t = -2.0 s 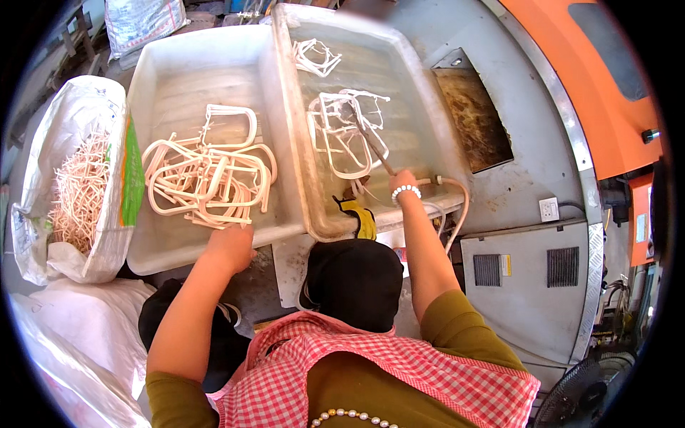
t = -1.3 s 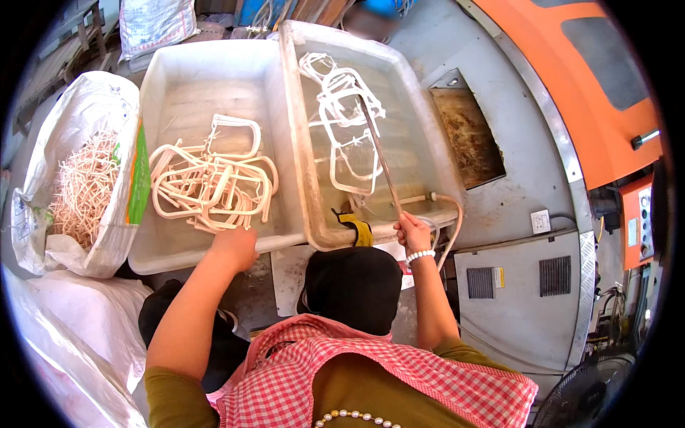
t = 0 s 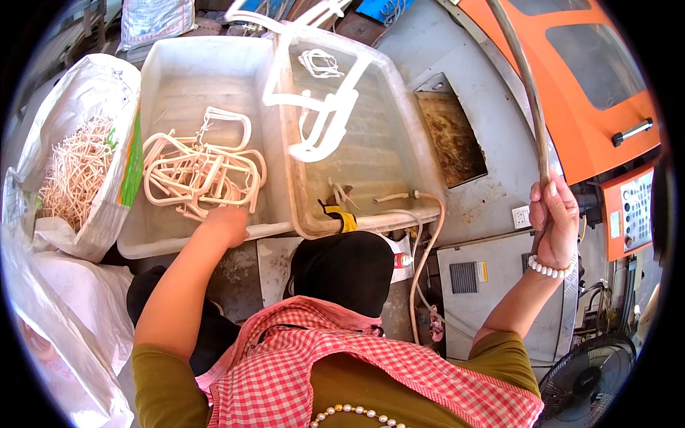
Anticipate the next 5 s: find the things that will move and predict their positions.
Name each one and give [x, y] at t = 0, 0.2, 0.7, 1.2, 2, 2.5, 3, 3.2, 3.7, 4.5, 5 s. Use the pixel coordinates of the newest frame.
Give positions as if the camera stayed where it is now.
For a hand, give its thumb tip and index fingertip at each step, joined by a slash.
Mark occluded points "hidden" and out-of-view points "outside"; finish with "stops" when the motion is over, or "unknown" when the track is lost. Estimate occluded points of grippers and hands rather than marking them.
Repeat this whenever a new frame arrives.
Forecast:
long thin metal rod: [532, 91] [509, 100] [313, 187] [358, 183] [364, 138] [337, 129] [256, 176] stops
bunch of pale pink plastic handles: [312, 80] [244, 108] [208, 170] [204, 168] [217, 169] [282, 175] [261, 175] [272, 196] [271, 193] [296, 129] [300, 125]
left hand: [244, 235]/[237, 223] [244, 237]/[237, 220] [239, 239]/[234, 222] [242, 240]/[238, 225] [303, 192]/[315, 177] [267, 186]/[267, 183] [224, 195]/[225, 186] [241, 213]/[245, 204] [232, 188]/[242, 166] [281, 194]/[269, 189] [279, 167]/[278, 170]
right hand: [550, 185]/[539, 164] [533, 184]/[522, 162] [427, 222]/[423, 206] [486, 218]/[481, 203] [440, 210]/[437, 200] [391, 194]/[388, 174] [306, 189]/[303, 181] [284, 187]/[284, 173] [266, 197]/[260, 201] [313, 124]/[296, 125] [308, 121]/[302, 125]

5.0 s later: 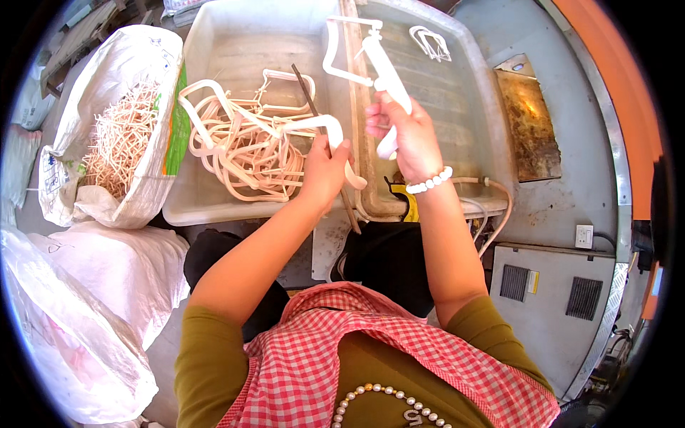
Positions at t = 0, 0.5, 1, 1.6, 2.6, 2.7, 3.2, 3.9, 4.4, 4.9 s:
bunch of pale pink plastic handles: [375, 96] [342, 143] [362, 55] [363, 40] [386, 80] [372, 77] [409, 103] [437, 119] [355, 143] [293, 127]
left hand: [347, 141]/[346, 145] [365, 192]/[354, 176] [332, 217]/[323, 211] [278, 176]/[254, 164] [279, 146]/[285, 135] [233, 112]/[252, 115] [238, 105]/[243, 99] [284, 126]/[269, 99] [243, 127]/[232, 127] [235, 109]/[229, 134]
right hand: [385, 97]/[377, 99] [343, 144]/[331, 143] [378, 84]/[376, 61] [430, 51]/[426, 47] [478, 63]/[456, 67] [474, 74]/[449, 67] [528, 150]/[491, 111] [583, 208]/[541, 125] [463, 206]/[454, 180] [436, 109]/[434, 109]

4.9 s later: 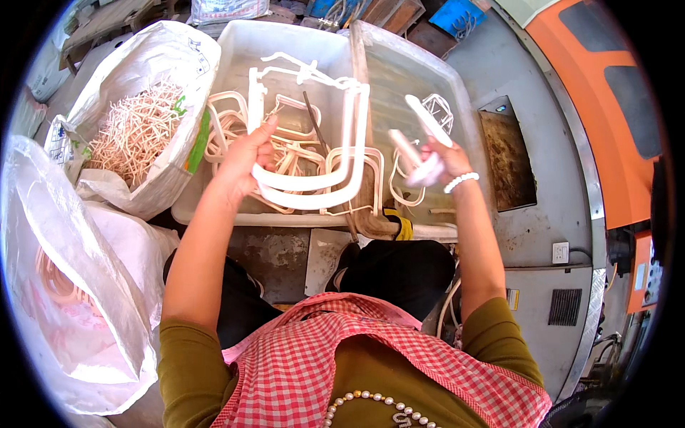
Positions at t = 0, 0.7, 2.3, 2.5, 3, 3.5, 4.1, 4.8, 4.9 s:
bunch of pale pink plastic handles: [310, 144] [348, 144] [298, 195] [275, 190] [246, 160] [266, 165] [295, 175] [291, 158] [280, 155]
pair of pale pink plastic handles: [355, 180] [355, 180] [355, 180] [355, 180] [352, 177] [343, 169] [339, 163] [374, 115] [353, 124]
thin plastic sprue: [351, 211] [351, 211] [351, 211] [351, 211] [351, 212] [319, 175] [335, 142] [366, 79] [353, 75]
left hand: [273, 117]/[263, 138] [310, 135]/[306, 146] [323, 160]/[322, 161] [297, 160]/[296, 163] [266, 123]/[264, 125] [282, 123]/[280, 127] [319, 143]/[323, 139] [312, 163]/[317, 143] [295, 143]/[300, 127]
right hand: [430, 140]/[427, 140] [363, 146]/[360, 138] [367, 184]/[347, 167] [541, 53]/outside [371, 170]/[369, 167] [377, 194]/[372, 187] [330, 160]/[336, 170] [409, 114]/[416, 117] [405, 107]/[401, 116]

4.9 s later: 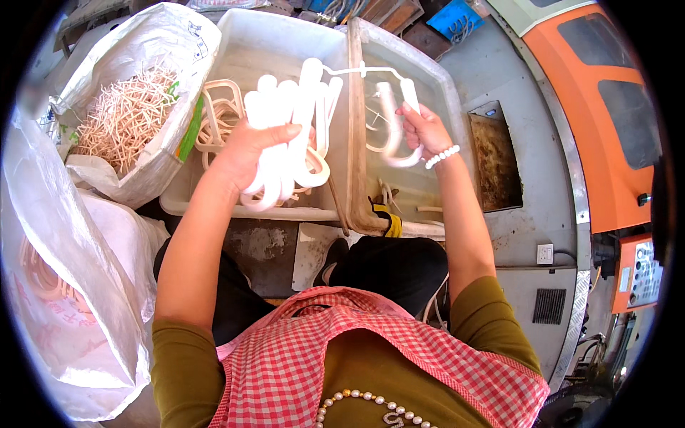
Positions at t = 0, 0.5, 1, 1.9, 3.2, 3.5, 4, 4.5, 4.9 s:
bunch of pale pink plastic handles: [283, 144] [266, 133] [292, 150] [281, 152] [286, 147] [299, 162] [298, 176] [278, 187] [279, 182]
pair of pale pink plastic handles: [359, 118] [367, 110] [350, 144] [400, 143] [406, 145] [324, 145] hidden hidden hidden
thin plastic sprue: [363, 70] [347, 96] [344, 82] [403, 90] [407, 84] [304, 88] [325, 101] [334, 159] [357, 119]
left hand: [300, 132]/[304, 118] [266, 117]/[270, 100] [268, 138]/[290, 125] [282, 111]/[291, 111] [294, 115]/[301, 114] [312, 135]/[319, 127] [329, 175]/[333, 152] [315, 168]/[318, 150] [311, 173]/[308, 151]
right hand: [405, 105]/[400, 114] [393, 139]/[401, 133] [375, 126]/[360, 126] [390, 121]/[384, 121] [385, 126]/[379, 123] [327, 137]/[319, 120] [344, 91]/[318, 103] [320, 173]/[310, 162] [359, 128]/[379, 98]

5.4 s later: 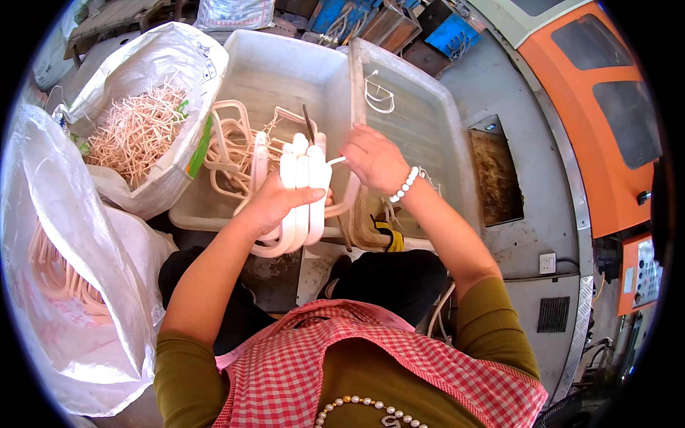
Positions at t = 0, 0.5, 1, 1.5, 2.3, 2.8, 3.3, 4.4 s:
bunch of pale pink plastic handles: [295, 197] [276, 179] [293, 196] [277, 170] [279, 187] [249, 154] [281, 180] [322, 203]
thin plastic sprue: [345, 158] [359, 214] [350, 180] [350, 222] [358, 151] [366, 238] hidden hidden
left hand: [323, 193]/[325, 178] [322, 204]/[317, 177] [319, 185]/[320, 171] [328, 203]/[322, 173] [309, 177]/[306, 163] [302, 174]/[294, 155] [295, 148]/[290, 138] [297, 169]/[298, 173]
right hand: [345, 163]/[347, 156] [350, 184]/[340, 196] [367, 195]/[352, 167] [344, 211]/[349, 222] [356, 155]/[372, 123] [366, 211]/[348, 238] [264, 70]/[294, 23] [357, 219]/[352, 210]

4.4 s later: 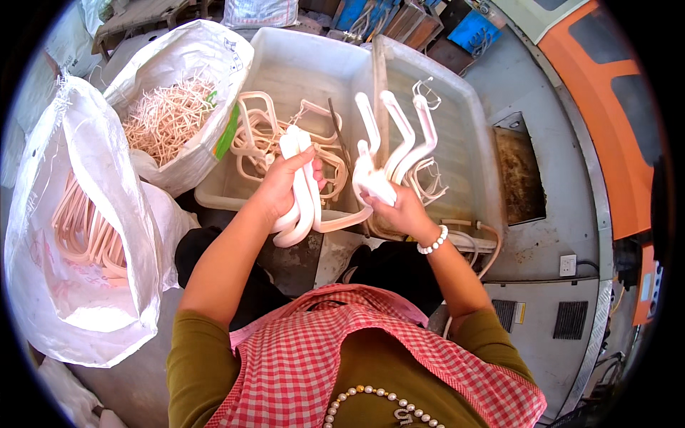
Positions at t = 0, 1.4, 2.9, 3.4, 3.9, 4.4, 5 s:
bunch of pale pink plastic handles: [337, 182] [339, 231] [69, 283] [93, 277] [92, 256] [98, 247] [98, 247]
large white woven sack: [88, 225] [88, 225] [84, 245] [77, 250] [81, 240] [84, 234] [71, 231]
left hand: [314, 148]/[314, 153] [341, 227]/[384, 222] [161, 258]/[156, 230] [166, 227]/[161, 206] [153, 221]/[144, 201] [115, 221]/[96, 185] [166, 281]/[172, 233]
right hand: [370, 199]/[367, 191] [343, 221]/[327, 196] [134, 184]/[127, 168] [119, 175]/[108, 168] [125, 171]/[117, 158] [130, 169]/[122, 156] [303, 116]/[299, 117]

